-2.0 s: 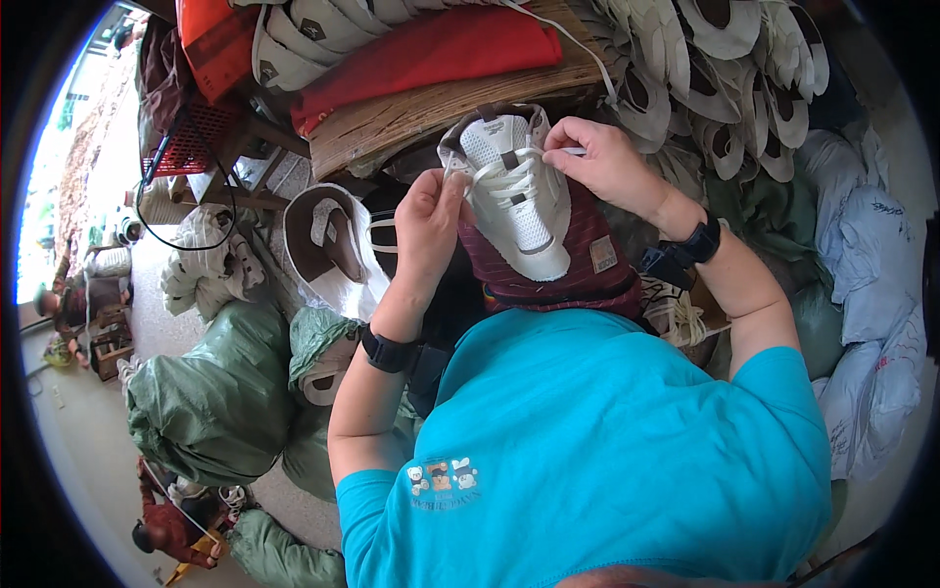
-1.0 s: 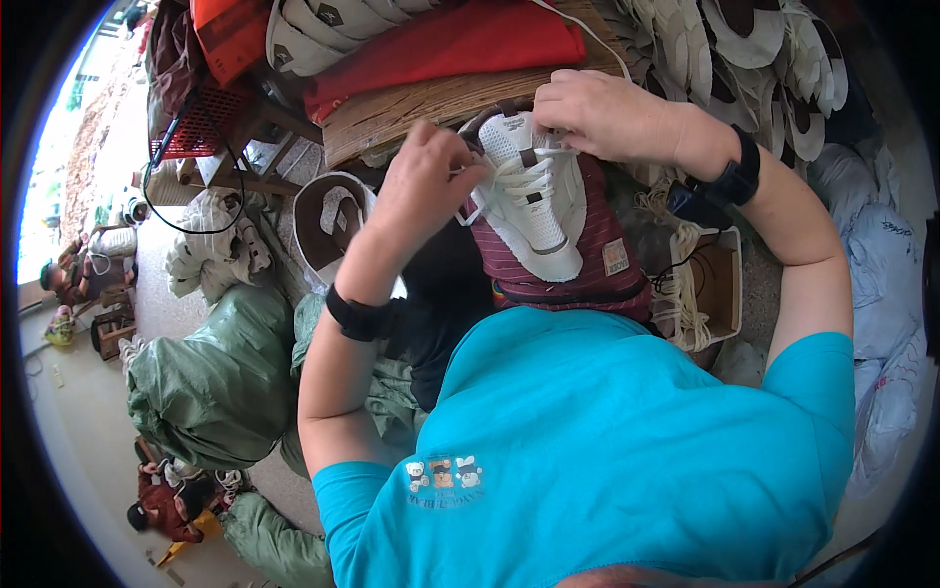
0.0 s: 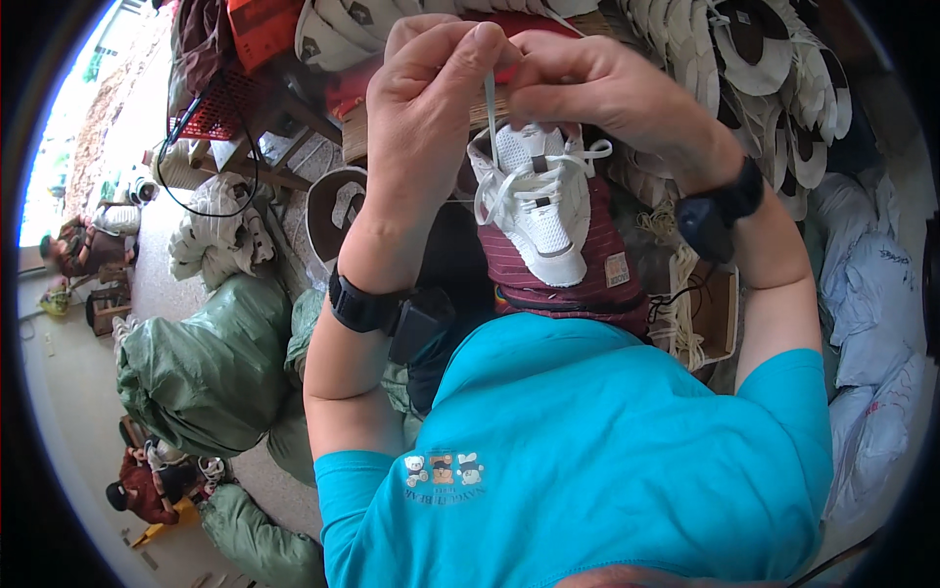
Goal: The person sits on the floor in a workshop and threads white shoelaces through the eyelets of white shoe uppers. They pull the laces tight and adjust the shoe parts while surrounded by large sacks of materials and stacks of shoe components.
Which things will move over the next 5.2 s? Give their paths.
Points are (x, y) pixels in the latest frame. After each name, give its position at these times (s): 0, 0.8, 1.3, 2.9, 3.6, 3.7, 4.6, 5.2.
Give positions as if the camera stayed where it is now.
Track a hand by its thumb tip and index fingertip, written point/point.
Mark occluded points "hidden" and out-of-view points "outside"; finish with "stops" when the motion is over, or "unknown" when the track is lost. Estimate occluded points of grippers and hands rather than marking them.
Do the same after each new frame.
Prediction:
white shoe upper with brown lining: (535, 203) (537, 197) (539, 199) (537, 203) (533, 198) (533, 196) (552, 248) hidden
white shoe upper with brown lining: (338, 213) (338, 213) (338, 213) (338, 213) (338, 213) (357, 221) (476, 172) (544, 205)
left hand: (490, 39)/(506, 61) (385, 146)/(407, 154) (469, 159)/(480, 189) (495, 146)/(484, 157) (392, 211)/(382, 200) (368, 215)/(355, 205) (493, 223)/(486, 186) (516, 134)/(497, 104)
right hand: (514, 107)/(506, 117) (602, 92)/(591, 84) (589, 148)/(596, 146) (548, 144)/(567, 145) (573, 165)/(576, 154) (579, 167)/(583, 157) (501, 125)/(479, 123) (594, 125)/(591, 116)

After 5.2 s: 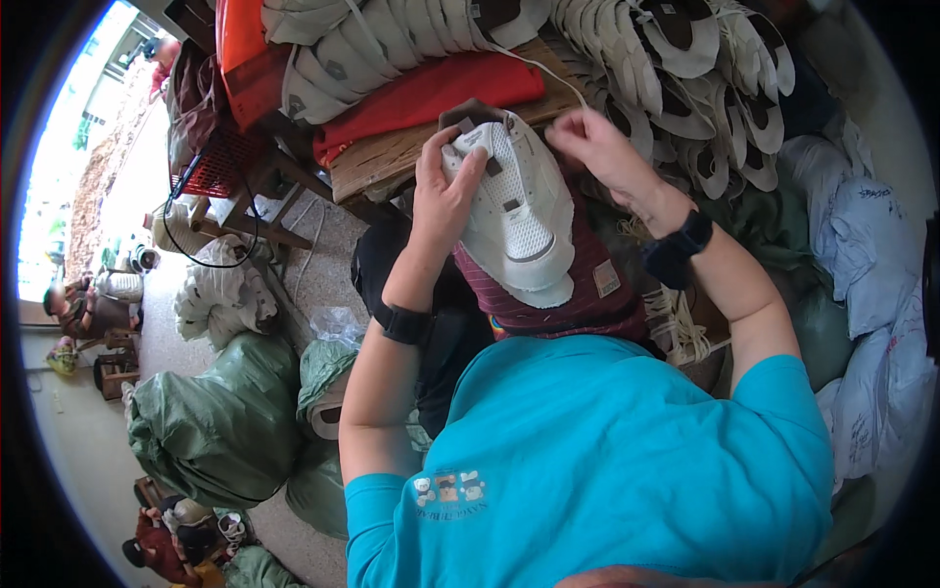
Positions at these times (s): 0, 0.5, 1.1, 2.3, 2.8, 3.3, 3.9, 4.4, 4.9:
white shoelace: hidden hidden hidden (644, 239) (578, 196) (534, 225) (533, 203) (511, 212) (522, 206)
left hand: (479, 154)/(461, 134) (486, 165)/(470, 144) (461, 169)/(445, 152) (546, 210)/(521, 145) (489, 258)/(493, 262) (543, 247)/(541, 255) (514, 229)/(508, 204) (513, 233)/(511, 209) (519, 220)/(504, 210)
right hand: (546, 133)/(544, 129) (518, 154)/(511, 126) (675, 261)/(678, 261) (636, 218)/(629, 217) (667, 142)/(663, 130) (552, 216)/(525, 207) (546, 204)/(550, 198) (526, 214)/(526, 209) (538, 207)/(528, 199)

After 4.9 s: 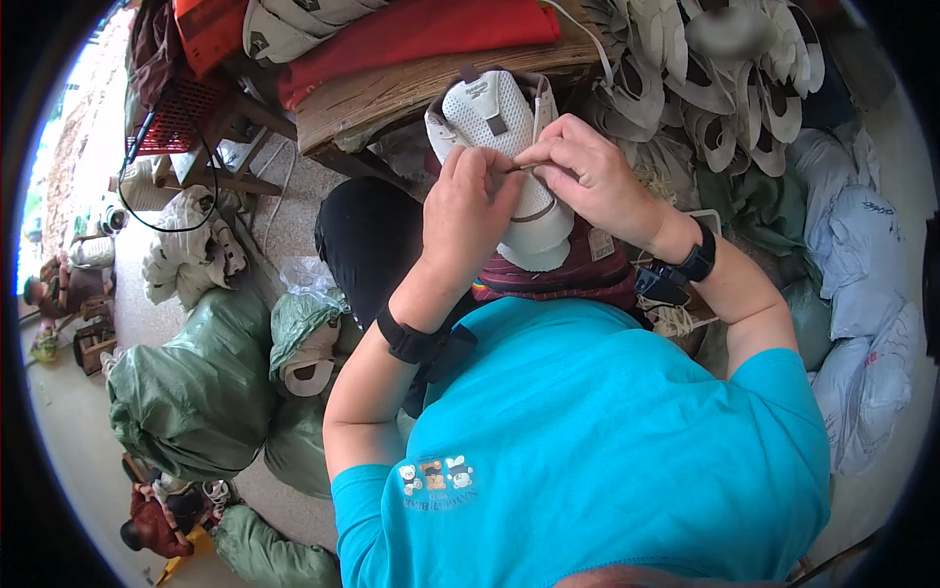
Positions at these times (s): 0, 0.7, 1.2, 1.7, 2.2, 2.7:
white shoelace: (523, 166) (516, 169) (485, 168) (480, 184) (499, 173) (501, 178)
left hand: (517, 180)/(501, 168) (506, 187)/(494, 168) (311, 204)/(301, 205) (251, 343)/(254, 332) (460, 178)/(471, 187) (486, 188)/(486, 209)
right hand: (543, 170)/(533, 159) (530, 166)/(525, 157) (553, 163)/(553, 151) (616, 194)/(619, 195) (706, 185)/(702, 176) (667, 176)/(669, 162)

